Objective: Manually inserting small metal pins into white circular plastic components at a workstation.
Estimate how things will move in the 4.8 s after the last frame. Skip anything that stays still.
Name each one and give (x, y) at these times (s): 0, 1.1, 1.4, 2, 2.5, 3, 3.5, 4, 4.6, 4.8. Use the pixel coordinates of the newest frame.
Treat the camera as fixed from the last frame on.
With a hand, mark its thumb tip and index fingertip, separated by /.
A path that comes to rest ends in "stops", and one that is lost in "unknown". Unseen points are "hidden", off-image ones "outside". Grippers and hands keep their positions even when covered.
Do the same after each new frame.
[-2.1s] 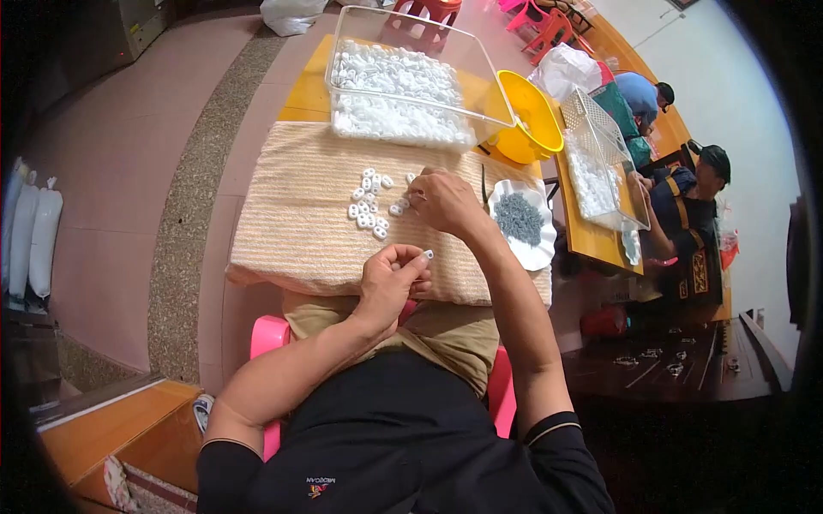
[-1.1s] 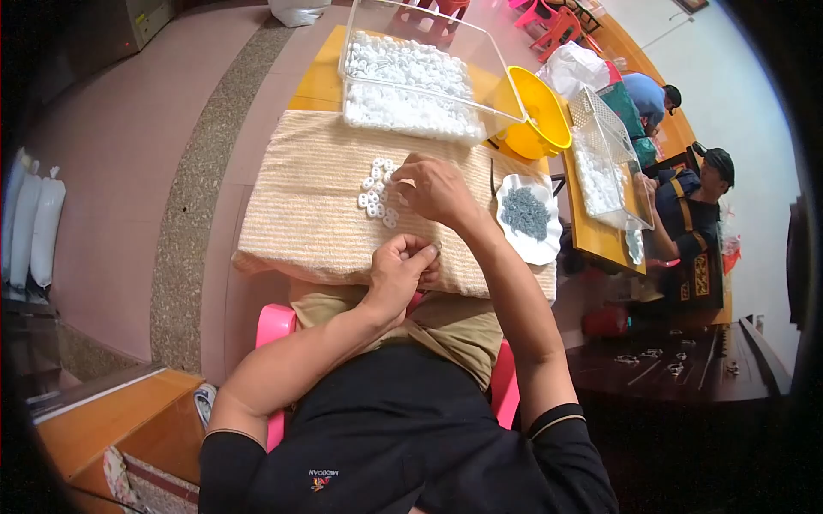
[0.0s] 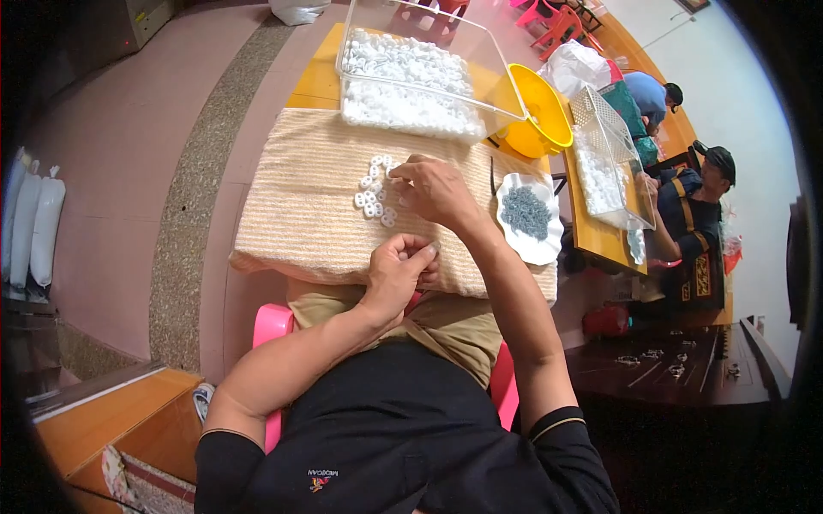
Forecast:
right hand: (406, 187)/(399, 179) (447, 246)/(436, 245) (445, 248)/(435, 247) (436, 205)/(438, 195) (445, 213)/(443, 200) (442, 244)/(434, 236) (449, 240)/(447, 223) (423, 280)/(412, 252) (529, 233)/(529, 221) (525, 234)/(522, 225)

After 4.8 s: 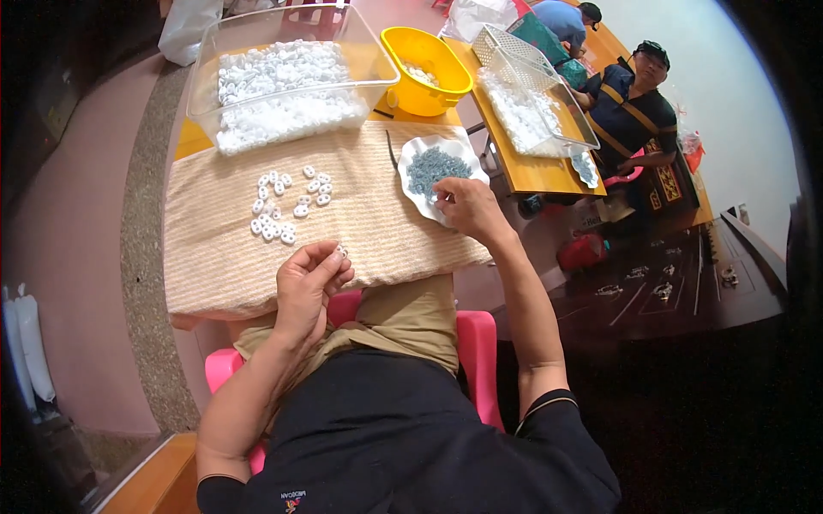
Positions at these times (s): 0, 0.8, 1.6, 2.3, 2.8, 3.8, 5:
small gray pin: hidden hidden hidden (445, 196) (352, 255) (353, 261) (360, 259)
right hand: (445, 198)/(440, 189) (445, 205)/(440, 196) (451, 204)/(444, 199) (447, 196)/(445, 196) (358, 253)/(355, 253) (360, 261)/(355, 260) (366, 261)/(361, 258)

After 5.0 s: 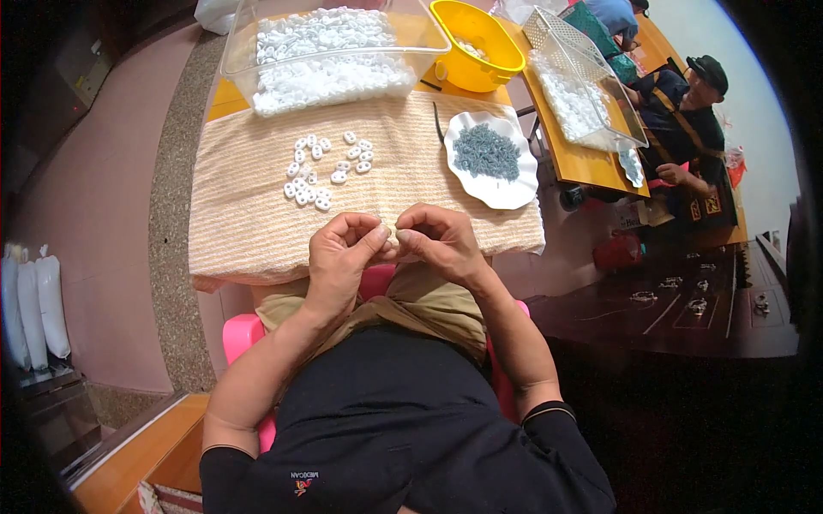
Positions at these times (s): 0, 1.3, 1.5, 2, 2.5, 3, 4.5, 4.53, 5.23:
right hand: (402, 236)/(398, 232) (401, 241)/(397, 231) (398, 244)/(393, 234) (400, 236)/(393, 233) (400, 236)/(394, 232) (407, 242)/(401, 235) (406, 244)/(410, 229) (406, 244)/(409, 230) (410, 247)/(418, 234)

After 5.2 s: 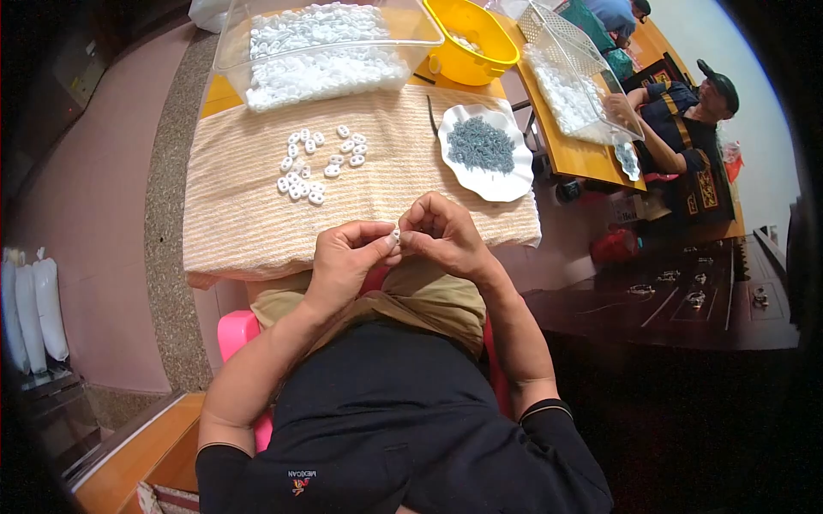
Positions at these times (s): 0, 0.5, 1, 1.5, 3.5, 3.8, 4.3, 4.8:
right hand: (405, 240)/(412, 226) (404, 236)/(415, 225) (406, 238)/(418, 226) (505, 182)/(511, 180) (402, 230)/(397, 228) (401, 232)/(397, 230) (400, 235)/(396, 232) (398, 239)/(396, 239)

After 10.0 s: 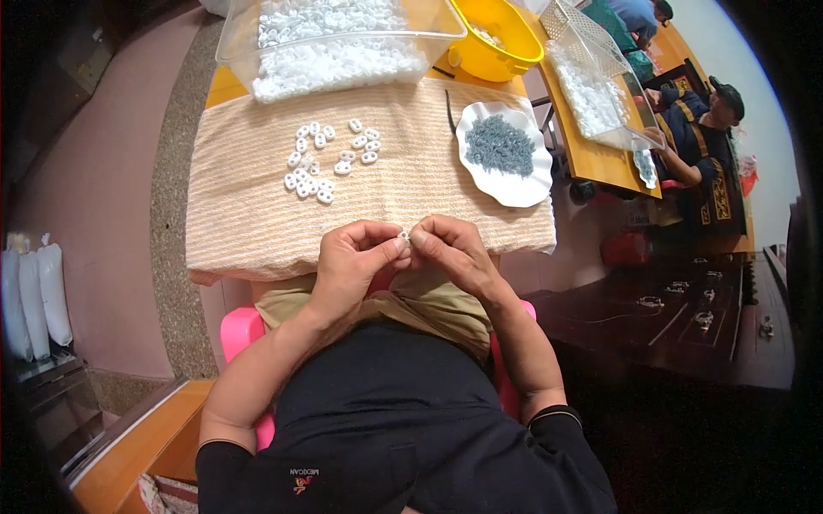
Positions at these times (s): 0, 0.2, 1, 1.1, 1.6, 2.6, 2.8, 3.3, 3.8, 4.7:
white oval plastic component: (404, 238) (403, 236) (404, 235) (405, 235) (404, 235) (408, 235) (409, 232) (417, 245) (418, 254) (409, 243)
small gray pin: hidden hidden (410, 237) (410, 237) hidden hidden hidden (428, 244) (430, 254) (420, 241)
left hand: (401, 241)/(402, 232) (399, 239)/(400, 230) (398, 238)/(401, 231) (398, 237)/(401, 232) (399, 239)/(401, 232) (402, 240)/(404, 232) (402, 236)/(403, 228) (408, 248)/(410, 236) (408, 257)/(411, 244) (397, 246)/(402, 235)
right hand: (420, 234)/(414, 249) (425, 230)/(413, 241) (417, 239)/(408, 231) (418, 239)/(408, 232) (416, 239)/(410, 235) (419, 236)/(413, 235) (423, 232)/(414, 230) (418, 217)/(414, 212) (347, 180)/(336, 171) (335, 174)/(329, 170)

